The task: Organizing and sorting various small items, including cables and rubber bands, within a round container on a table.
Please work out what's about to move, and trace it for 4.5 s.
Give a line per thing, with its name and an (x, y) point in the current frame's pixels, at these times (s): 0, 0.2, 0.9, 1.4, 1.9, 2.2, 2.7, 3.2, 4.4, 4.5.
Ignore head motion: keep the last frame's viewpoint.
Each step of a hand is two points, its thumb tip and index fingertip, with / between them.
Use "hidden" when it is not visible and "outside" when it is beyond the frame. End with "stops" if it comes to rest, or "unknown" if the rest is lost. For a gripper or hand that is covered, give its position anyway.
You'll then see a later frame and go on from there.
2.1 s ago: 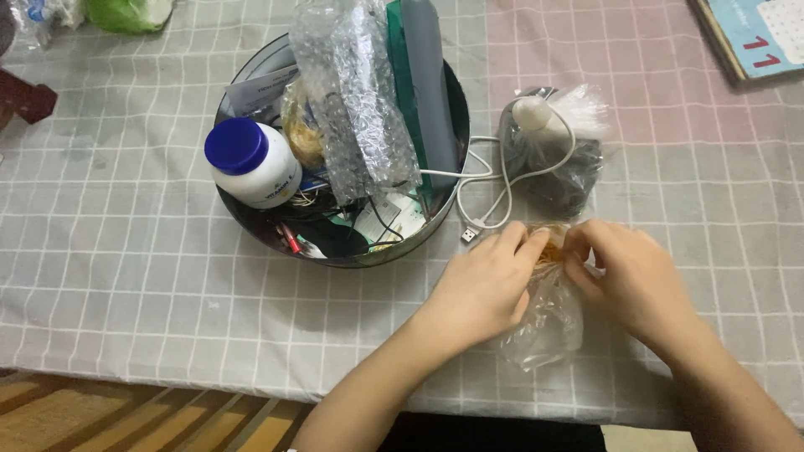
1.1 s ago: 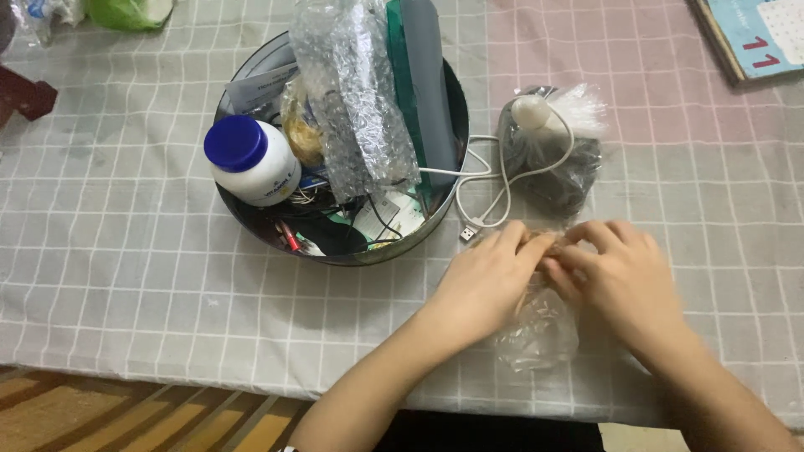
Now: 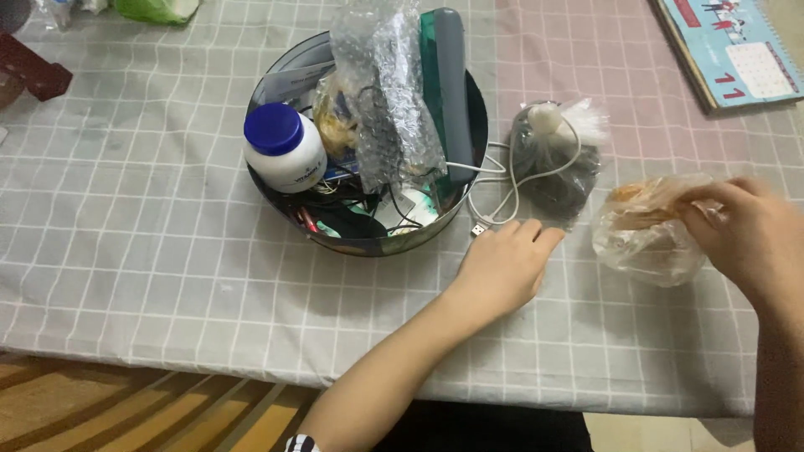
clear plastic bag of rubber bands: (647, 229) (624, 242) (570, 299) (568, 284) (549, 278) (554, 278) (543, 270) (549, 257) (537, 284) (539, 291)
left hand: (537, 265)/(557, 235) (559, 262)/(569, 230) (559, 277)/(556, 262) (556, 279)/(566, 260) (529, 267)/(528, 260) (538, 262)/(534, 252) (539, 268)/(543, 227) (530, 258)/(528, 219) (516, 267)/(543, 212) (515, 266)/(539, 210)
right hand: (682, 211)/(690, 204) (663, 231)/(654, 216) (595, 265)/(584, 254) (583, 269)/(589, 252) (555, 276)/(561, 257) (568, 268)/(574, 253) (555, 264)/(555, 245) (589, 240)/(591, 228) (538, 259)/(541, 239) (547, 261)/(536, 235)

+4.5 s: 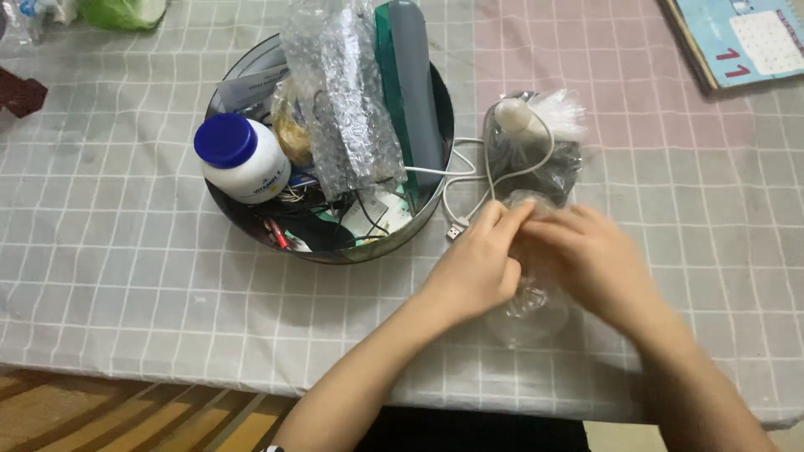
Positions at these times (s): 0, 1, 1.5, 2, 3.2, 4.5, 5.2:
clear plastic bag of rubber bands: (530, 286) (529, 290) (540, 290) (634, 197) (675, 199) (602, 217) (225, 200)
bubble wrap packet: (342, 100) (342, 100) (342, 100) (334, 74) (315, 71) stops
left hand: (505, 261)/(529, 202) (512, 268)/(534, 207) (542, 279)/(554, 247) (342, 117)/(328, 36) (630, 203)/(649, 167) (615, 200)/(626, 180) (384, 190)/(362, 166)
right hand: (539, 254)/(526, 228) (534, 259)/(527, 243) (558, 264)/(560, 209) (648, 206)/(664, 176) (705, 173)/(703, 166) (689, 168)/(685, 170) (559, 175)/(556, 162)

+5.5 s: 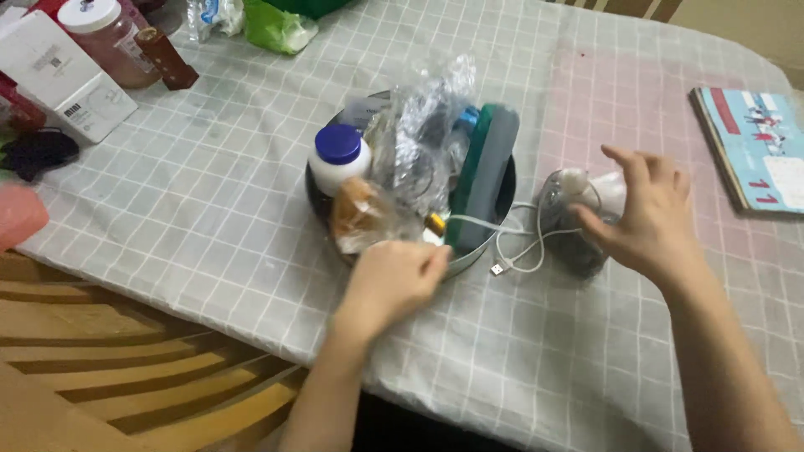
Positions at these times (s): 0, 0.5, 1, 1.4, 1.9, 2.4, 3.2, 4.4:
clear plastic bag of rubber bands: (371, 216) (371, 216) (371, 216) (371, 216) (371, 216) (371, 216) (393, 225) (487, 270)
long grey and green case: (484, 176) (500, 154) (381, 112) (403, 146) stops
left hand: (456, 251)/(440, 264) (502, 209)/(463, 130) (399, 151)/(341, 86) (494, 190)/(474, 146) (507, 172)/(504, 158) (526, 142)/(521, 138) (389, 165)/(386, 156) (475, 239)/(469, 231)
right hand: (582, 215)/(602, 158) (602, 222)/(616, 178) (580, 228)/(577, 165) (546, 254)/(531, 179) (542, 243)/(525, 193) (599, 233)/(585, 183) (490, 246)/(483, 211) (497, 225)/(508, 214)

